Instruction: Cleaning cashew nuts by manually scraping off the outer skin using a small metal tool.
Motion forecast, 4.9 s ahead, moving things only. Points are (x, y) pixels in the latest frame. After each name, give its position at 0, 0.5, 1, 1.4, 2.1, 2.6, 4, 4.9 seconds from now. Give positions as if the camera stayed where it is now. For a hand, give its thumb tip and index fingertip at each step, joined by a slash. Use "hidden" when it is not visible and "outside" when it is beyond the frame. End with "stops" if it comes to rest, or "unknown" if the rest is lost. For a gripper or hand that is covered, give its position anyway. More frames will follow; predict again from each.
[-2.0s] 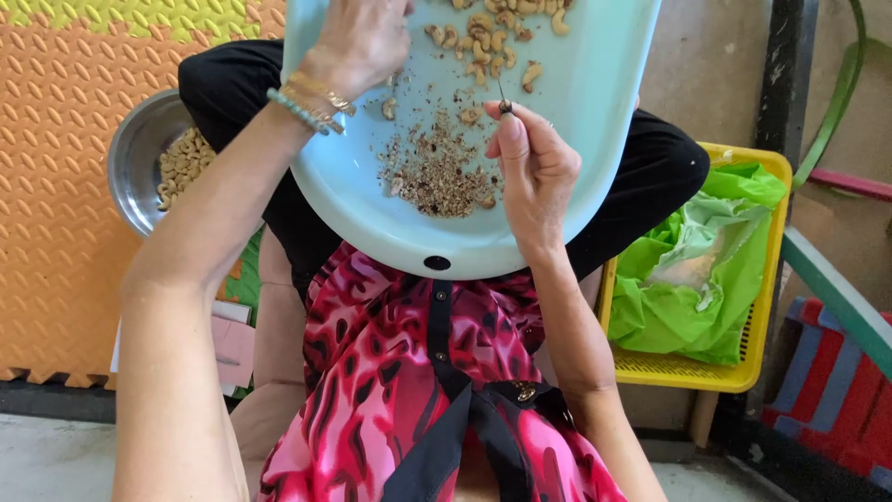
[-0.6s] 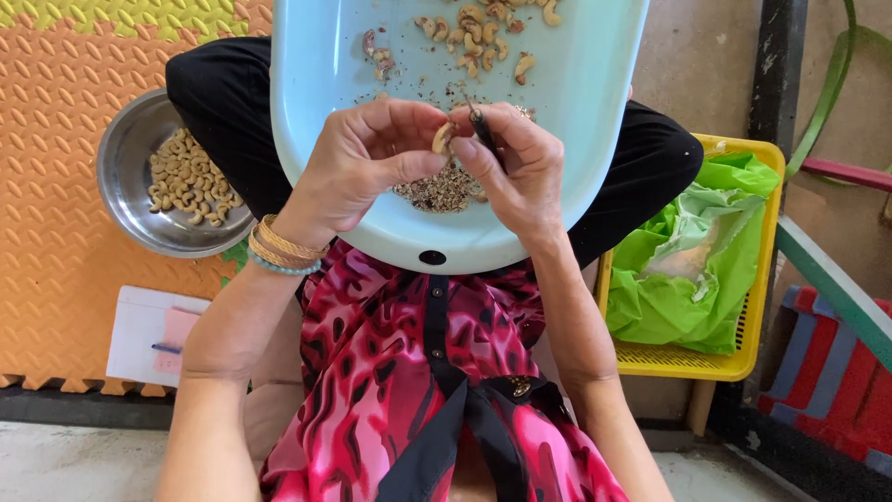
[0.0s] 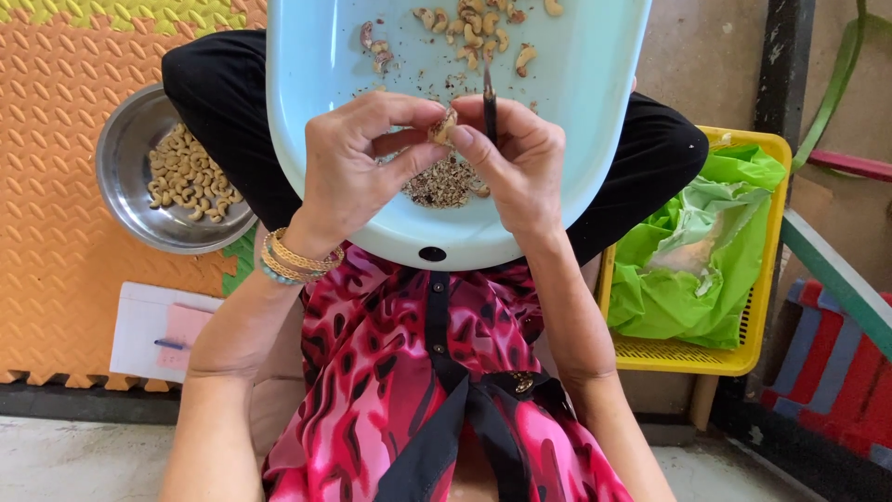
cashew nut: (443, 128) (446, 131) (435, 117) (413, 102) (410, 107) (407, 116) stops
small black-handled scraping knife: (489, 110) (498, 120) (494, 130) (449, 131) (448, 132) (443, 131) (447, 138) (449, 141)
left hand: (447, 149)/(440, 114) (448, 155)/(441, 118) (436, 144)/(432, 104) (419, 127)/(401, 100) (416, 130)/(399, 105) (411, 140)/(391, 116) (410, 134)/(400, 101) (404, 135)/(402, 97)
right hand: (452, 132)/(458, 104) (458, 139)/(459, 110) (459, 132)/(463, 106) (447, 137)/(451, 111) (450, 139)/(448, 114) (444, 137)/(442, 115) (446, 143)/(449, 117) (448, 146)/(443, 124)

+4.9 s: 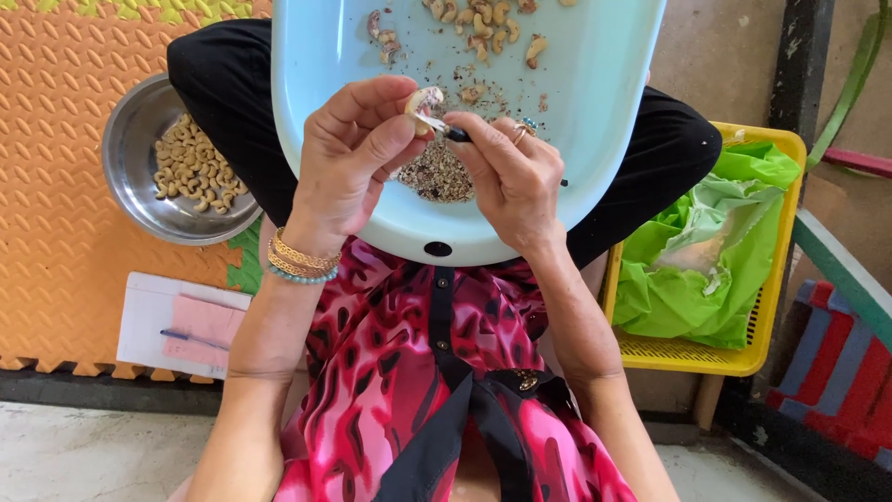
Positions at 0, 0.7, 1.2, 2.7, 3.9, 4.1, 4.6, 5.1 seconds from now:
small black-handled scraping knife: (457, 134) (454, 141) (452, 134) (469, 104) (452, 127) (448, 125) (457, 125) (449, 134)
left hand: (411, 127)/(409, 88) (416, 141)/(414, 103) (415, 136)/(411, 101) (431, 145)/(416, 115) (418, 130)/(403, 94) (413, 133)/(397, 94) (411, 131)/(392, 91) (411, 136)/(399, 95)
right hand: (456, 139)/(451, 116) (455, 147)/(453, 121) (454, 139)/(454, 114) (442, 118)/(441, 94) (452, 133)/(447, 111) (448, 133)/(445, 109) (458, 133)/(452, 111) (450, 141)/(444, 117)

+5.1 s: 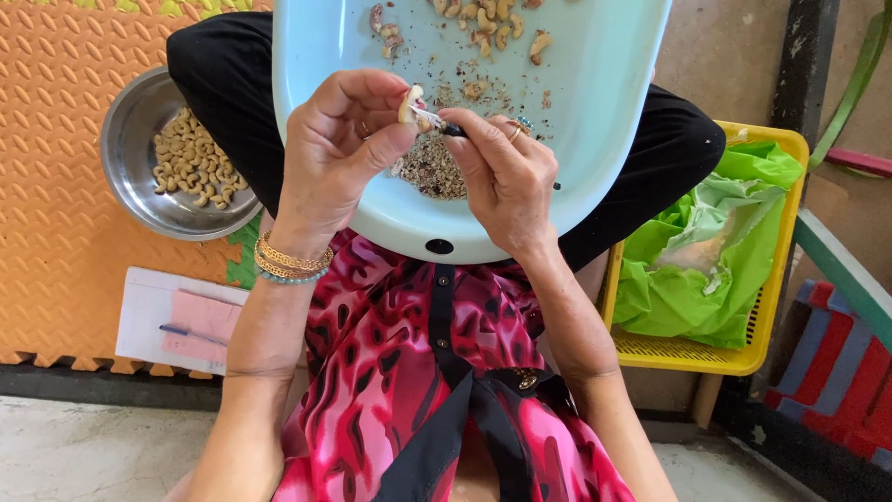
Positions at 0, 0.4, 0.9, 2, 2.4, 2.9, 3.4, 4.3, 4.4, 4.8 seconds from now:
cashew nut: (410, 106) (414, 105) (420, 125) (423, 119) (476, 150) (446, 127) (432, 96) (408, 82) (409, 88) (413, 80)
small black-handled scraping knife: (452, 130) (450, 130) (457, 118) (472, 103) (515, 133) (495, 110) (475, 109) (447, 117) stops
left hand: (414, 132)/(401, 90) (419, 132)/(404, 90) (427, 146)/(411, 110) (424, 140)/(414, 108) (475, 164)/(478, 139) (445, 141)/(439, 105) (421, 116)/(412, 90) (413, 103)/(391, 106) (418, 108)/(396, 110) (412, 102)/(387, 106)
right hand: (453, 137)/(447, 113) (447, 138)/(444, 116) (463, 130)/(458, 104) (468, 116)/(467, 93) (492, 141)/(488, 129) (468, 123)/(463, 110) (477, 119)/(460, 98) (454, 126)/(441, 102) stops

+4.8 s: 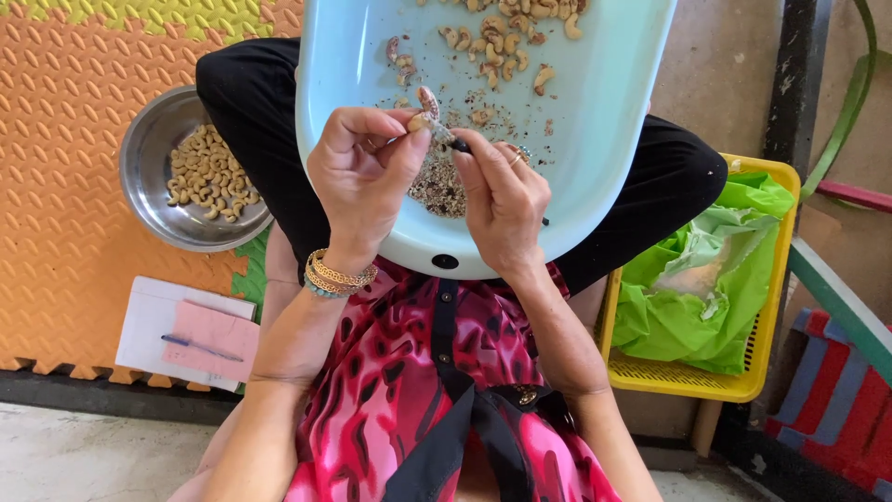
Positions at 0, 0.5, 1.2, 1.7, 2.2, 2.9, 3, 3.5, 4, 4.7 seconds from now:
cashew nut: (425, 112) (429, 110) (422, 110) (420, 106) (420, 107) (416, 114) (416, 115) (417, 115) (418, 115) (438, 139)
small black-handled scraping knife: (459, 144) (458, 146) (453, 137) (458, 144) (455, 144) (455, 147) (454, 147) (455, 148) (454, 147) (468, 126)
left hand: (423, 131)/(400, 134) (424, 129)/(404, 126) (426, 129)/(400, 140) (415, 127)/(385, 125) (415, 126)/(388, 130) (407, 127)/(380, 128) (404, 130)/(381, 127) (407, 127)/(383, 121) (407, 127)/(383, 120) (432, 147)/(400, 119)
right hand: (464, 155)/(455, 132) (463, 156)/(454, 131) (459, 148)/(450, 125) (459, 155)/(457, 134) (457, 154)/(458, 130) (456, 158)/(454, 134) (456, 159)/(454, 135) (457, 160)/(455, 135) (456, 159)/(454, 135) (472, 137)/(464, 121)

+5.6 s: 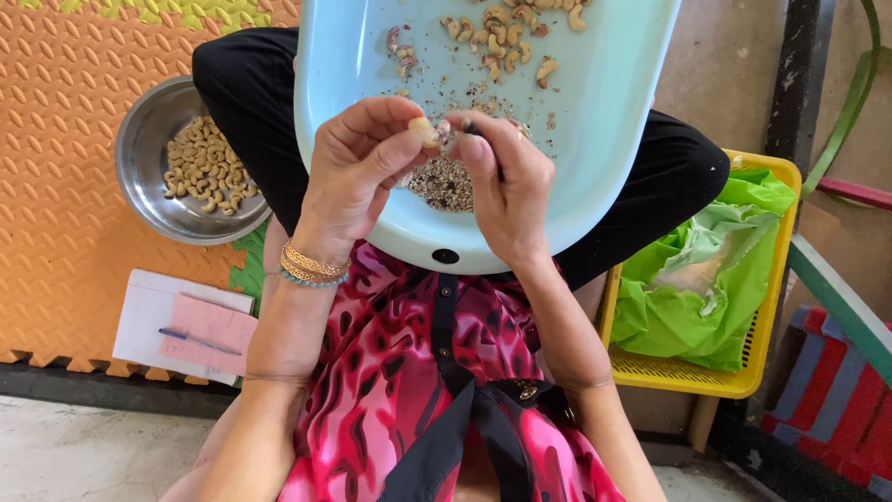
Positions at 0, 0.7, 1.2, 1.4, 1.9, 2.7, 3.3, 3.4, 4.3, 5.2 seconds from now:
cashew nut: (429, 132) (418, 116) (422, 129) (422, 124) (413, 116) (421, 115) (419, 121) (418, 119) (411, 116) (406, 117)
small black-handled scraping knife: (471, 130) (450, 148) (457, 132) (466, 134) (451, 146) (453, 144) (459, 132) (475, 119) (458, 137) (444, 139)
left hand: (417, 136)/(417, 113) (414, 134)/(401, 107) (419, 140)/(411, 117) (414, 133)/(409, 109) (401, 123)/(399, 101) (415, 128)/(405, 104) (417, 130)/(407, 111) (415, 130)/(404, 107) (412, 133)/(405, 100) (409, 136)/(395, 107)
right hand: (470, 136)/(449, 115) (451, 157)/(449, 136) (459, 145)/(460, 121) (467, 146)/(463, 124) (455, 155)/(452, 135) (455, 154)/(455, 134) (460, 144)/(462, 120) (477, 135)/(473, 113) (462, 149)/(452, 126) (445, 151)/(444, 125)

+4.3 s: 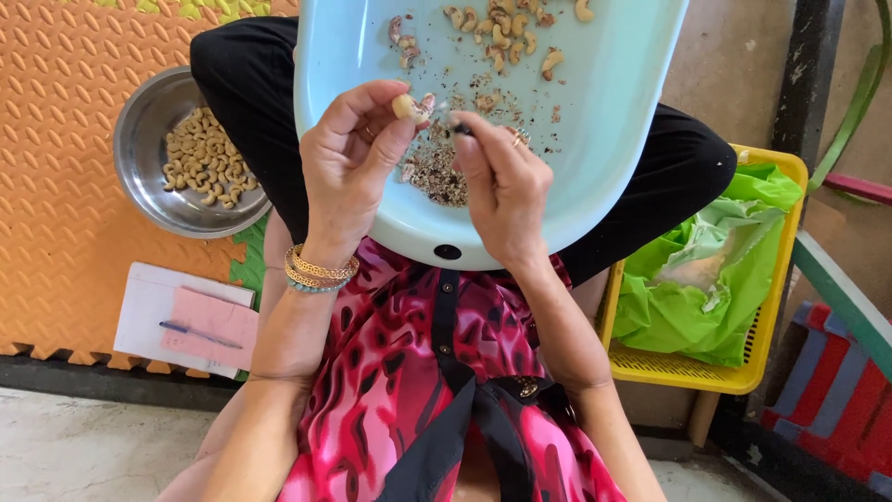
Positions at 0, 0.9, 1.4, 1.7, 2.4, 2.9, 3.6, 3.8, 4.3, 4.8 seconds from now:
cashew nut: (413, 107) (408, 109) (408, 108) (408, 111) (407, 104) (407, 110) (398, 110) stops
small black-handled scraping knife: (461, 130) (447, 131) (448, 136) (448, 135) (451, 133) (450, 132) (439, 122) (440, 123) (433, 118) (463, 97)
left hand: (414, 125)/(406, 90) (410, 128)/(397, 98) (409, 127)/(397, 93) (411, 129)/(398, 98) (405, 122)/(394, 90) (407, 126)/(397, 95) (399, 125)/(391, 96) (398, 124)/(393, 94) (385, 123)/(383, 96) (383, 118)/(387, 90)
right hand: (466, 142)/(455, 118) (448, 143)/(446, 117) (450, 147)/(446, 125) (452, 147)/(448, 123) (453, 145)/(449, 122) (451, 143)/(449, 120) (443, 134)/(441, 112) (443, 132)/(441, 109) (438, 127)/(436, 107) (466, 113)/(452, 94)

